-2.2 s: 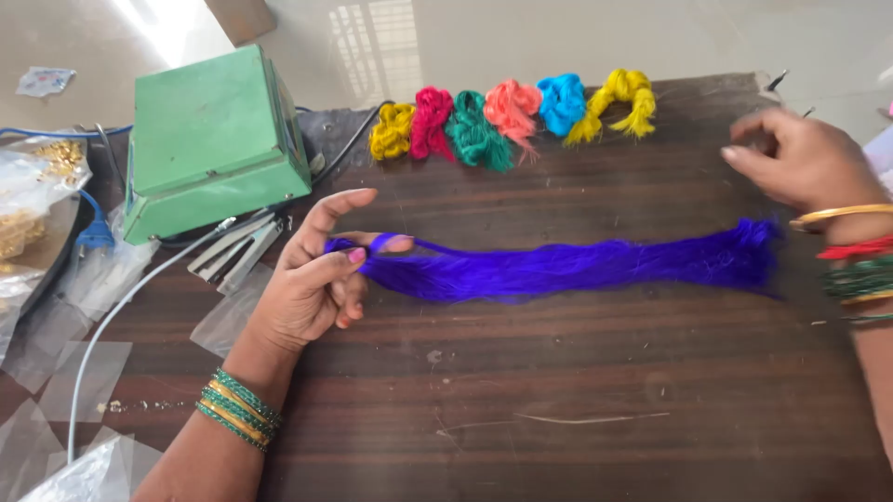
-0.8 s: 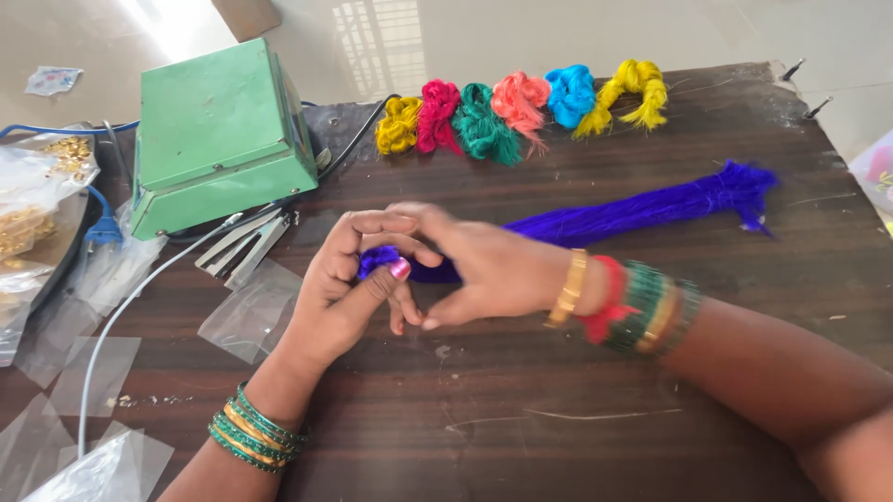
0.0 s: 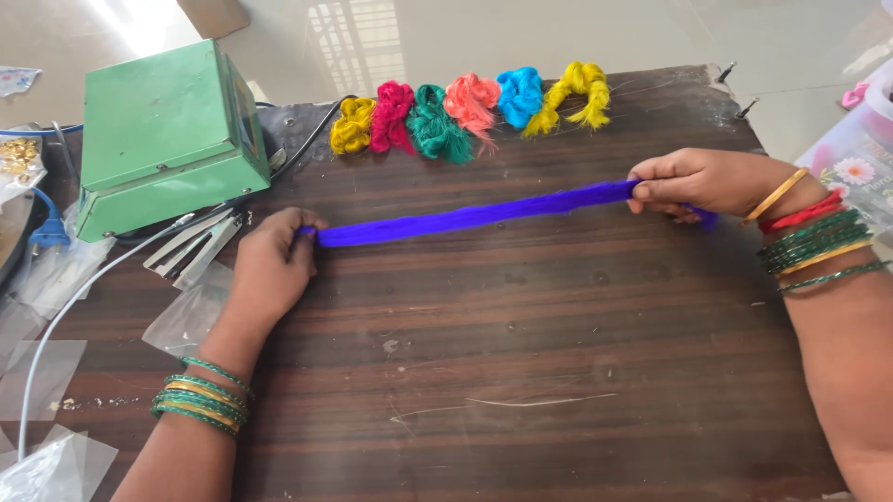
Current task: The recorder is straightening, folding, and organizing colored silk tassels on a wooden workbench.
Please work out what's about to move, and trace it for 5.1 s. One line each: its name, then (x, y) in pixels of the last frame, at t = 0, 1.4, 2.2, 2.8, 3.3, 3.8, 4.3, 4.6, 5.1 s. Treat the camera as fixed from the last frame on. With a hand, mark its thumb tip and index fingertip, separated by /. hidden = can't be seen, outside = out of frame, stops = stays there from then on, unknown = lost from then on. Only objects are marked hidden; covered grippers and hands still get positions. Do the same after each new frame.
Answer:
royal blue-violet silk tassel: (495, 213) (463, 227) (540, 229) (541, 233) (542, 236) (538, 237) (545, 243) (546, 244) (478, 238)
left hand: (308, 236)/(319, 227) (568, 159)/(564, 168) (569, 154)/(577, 167) (579, 169)/(579, 170) (583, 178)/(565, 139) (579, 175)/(557, 132) (575, 193)/(546, 137) (584, 196)/(579, 166) (571, 189)/(584, 158)
right hand: (637, 192)/(634, 211) (580, 204)/(587, 200) (651, 124)/(643, 119) (593, 181)/(589, 177) (605, 185)/(602, 163) (589, 185)/(584, 171) (594, 195)/(567, 159) (592, 195)/(582, 164) (592, 191)/(590, 166)

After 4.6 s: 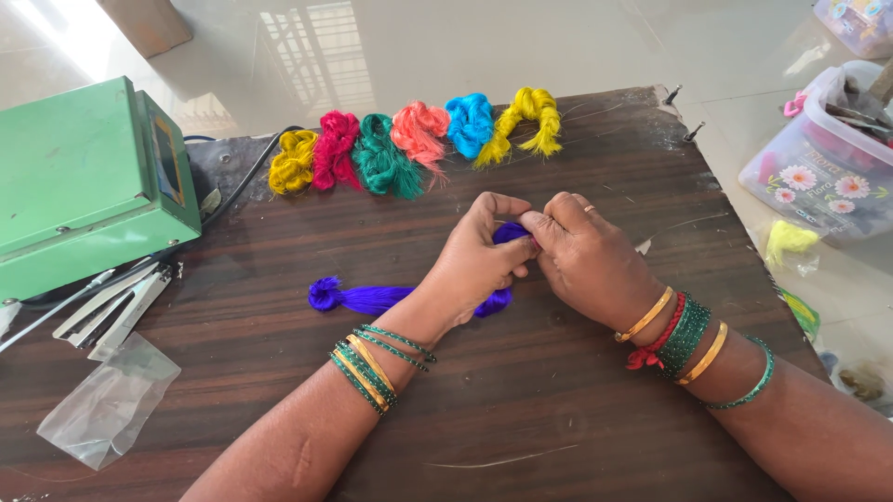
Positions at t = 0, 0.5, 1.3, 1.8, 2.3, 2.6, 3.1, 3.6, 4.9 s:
royal blue-violet silk tassel: (494, 298) (420, 295) (500, 273) (419, 294) (490, 288) (484, 282) (488, 281) (488, 283) (554, 212)
left hand: (532, 243)/(526, 209) (517, 237)/(529, 204) (514, 235)/(499, 190) (511, 237)/(518, 227) (523, 226)/(534, 225) (515, 214)/(524, 214) (520, 221)/(525, 215) (521, 220)/(517, 204) (504, 309)/(528, 258)
right hand: (538, 247)/(525, 215) (538, 241)/(535, 214) (539, 248)/(508, 216) (537, 235)/(538, 221) (550, 229)/(549, 211) (554, 226)/(535, 209) (539, 228)/(534, 204) (554, 218)/(543, 209) (670, 181)/(666, 134)

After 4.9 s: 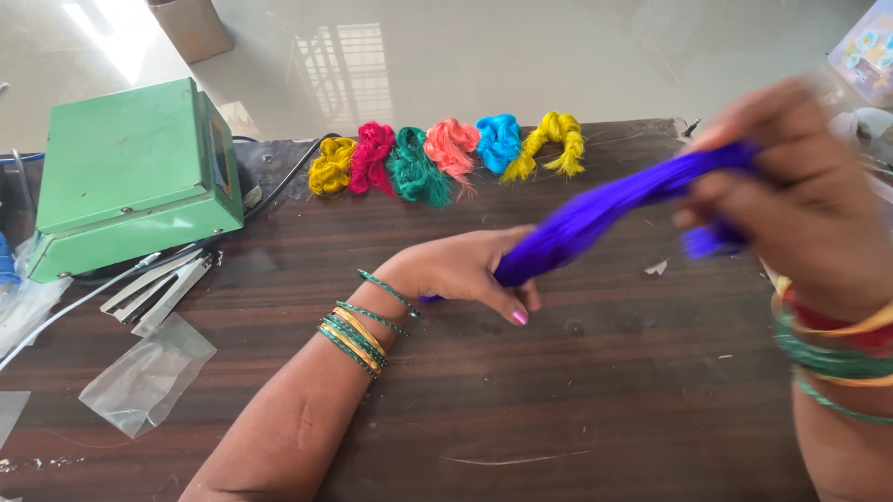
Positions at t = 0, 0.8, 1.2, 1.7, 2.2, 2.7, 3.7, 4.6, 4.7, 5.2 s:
royal blue-violet silk tassel: (586, 220) (507, 209) (547, 254) (539, 258) (543, 263) (544, 254) (557, 269) (532, 244) (535, 246) (574, 227)
left hand: (533, 310)/(558, 264) (530, 186)/(524, 120) (555, 226)/(572, 247) (557, 308)/(575, 305) (552, 310)/(554, 309) (552, 287)/(547, 298) (557, 278)/(543, 261) (534, 209)/(531, 214) (539, 211)/(534, 216) (548, 218)/(547, 233)
right hand: (700, 196)/(699, 153) (569, 303)/(565, 294) (587, 253)/(569, 236) (570, 266)/(533, 228) (556, 283)/(525, 233) (556, 288)/(530, 223) (560, 258)/(548, 248) (569, 258)/(582, 226) (550, 265)/(566, 231) (605, 218)/(599, 203)

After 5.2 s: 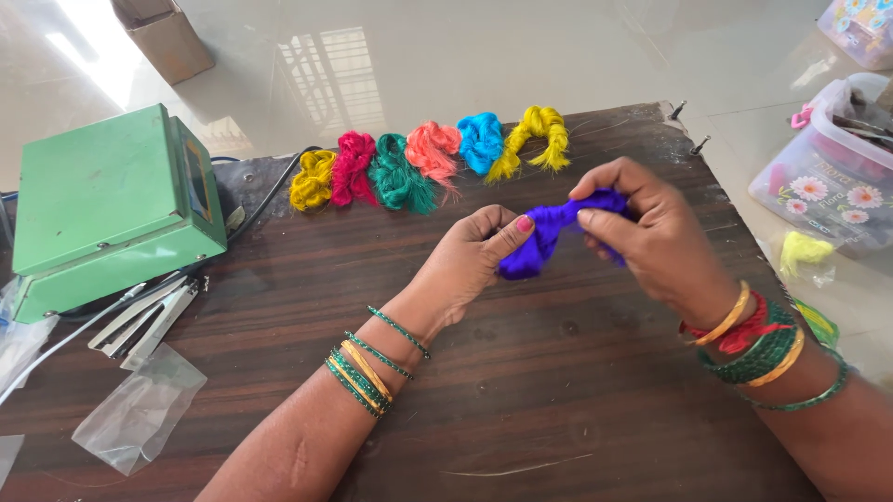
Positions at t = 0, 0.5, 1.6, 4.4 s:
royal blue-violet silk tassel: (555, 226) (563, 217) (526, 227) (587, 139)
left hand: (528, 219)/(530, 233) (550, 262)/(551, 255) (468, 196)/(556, 201) (592, 319)/(605, 309)
right hand: (585, 216)/(578, 200) (605, 188)/(602, 162) (538, 262)/(535, 219) unknown

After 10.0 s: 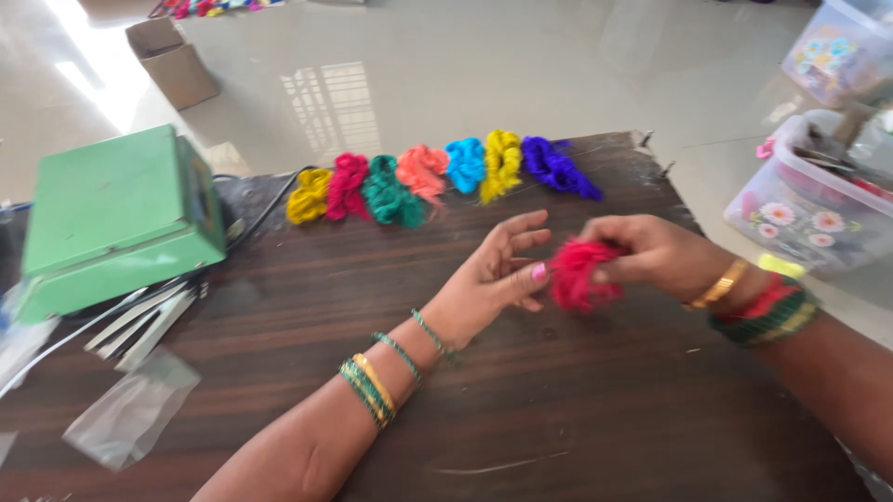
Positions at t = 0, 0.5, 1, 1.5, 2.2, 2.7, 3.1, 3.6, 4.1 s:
red silk tassel: (582, 273) (504, 264) (507, 256) (504, 253) (511, 268) (485, 217) (550, 267) (535, 245) (537, 273)
left hand: (542, 274)/(547, 225) (487, 261)/(496, 236) (486, 248)/(488, 240) (482, 236)/(486, 236) (493, 260)/(498, 245) (457, 215)/(459, 198) (469, 221)/(462, 192) (498, 247)/(506, 233) (501, 251)/(512, 229)
right hand: (596, 272)/(579, 256) (517, 267)/(501, 247) (525, 264)/(515, 245) (527, 262)/(525, 244) (526, 266)/(521, 250) (537, 231)/(537, 217) (556, 212)/(555, 202) (533, 253)/(525, 246) (551, 240)/(535, 221)

